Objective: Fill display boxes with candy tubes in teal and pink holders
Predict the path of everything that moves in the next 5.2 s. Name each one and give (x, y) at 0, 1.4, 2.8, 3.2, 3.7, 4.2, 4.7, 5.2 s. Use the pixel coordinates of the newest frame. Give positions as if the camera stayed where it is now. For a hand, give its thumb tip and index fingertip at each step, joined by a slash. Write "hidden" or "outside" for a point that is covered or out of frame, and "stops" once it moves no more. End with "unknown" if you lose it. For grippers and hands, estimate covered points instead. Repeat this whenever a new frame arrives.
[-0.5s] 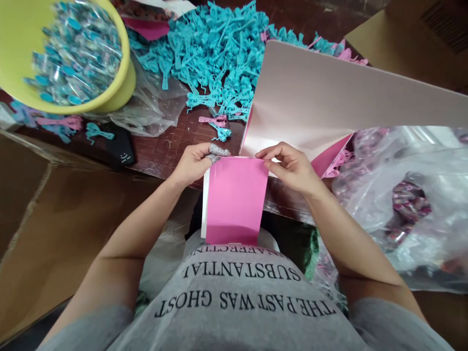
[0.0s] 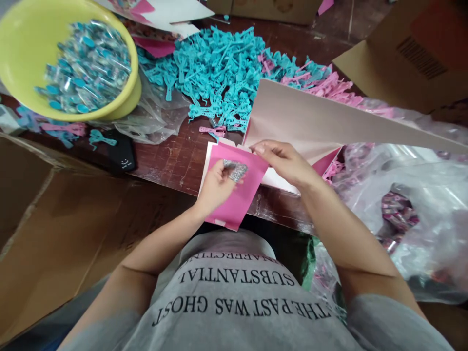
pink cardboard insert: (235, 187) (237, 193) (314, 167) (288, 168) (286, 165) (297, 169) (315, 185) hidden
pink and white display box: (300, 137) (300, 137) (300, 137) (300, 137) (300, 137) (300, 137) (329, 138) (343, 174)
left hand: (248, 169)/(240, 168) (245, 180)/(243, 181) (264, 144)/(260, 119) (254, 158)/(238, 137) (250, 157)/(231, 134) (247, 166)/(233, 146) (261, 181)/(257, 152) (261, 193)/(258, 170)
right hand: (254, 145)/(252, 154) (238, 174)/(241, 174) (341, 183)/(388, 157) (320, 179)/(347, 155) (316, 181)/(328, 166) (327, 181)/(338, 169) (336, 188)/(358, 175) (330, 189)/(331, 185)

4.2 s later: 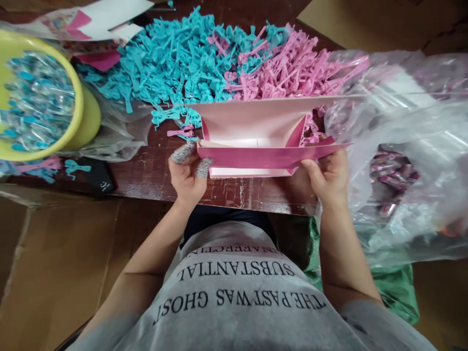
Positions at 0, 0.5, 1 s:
pink cardboard insert: (263, 157) (283, 169) hidden
pink and white display box: (252, 130) (260, 122) (290, 155)
left hand: (209, 166)/(190, 149) (221, 179)/(206, 152) (233, 189)/(216, 169)
right hand: (301, 161)/(311, 145) (312, 166)/(333, 147) (307, 168)/(311, 163)

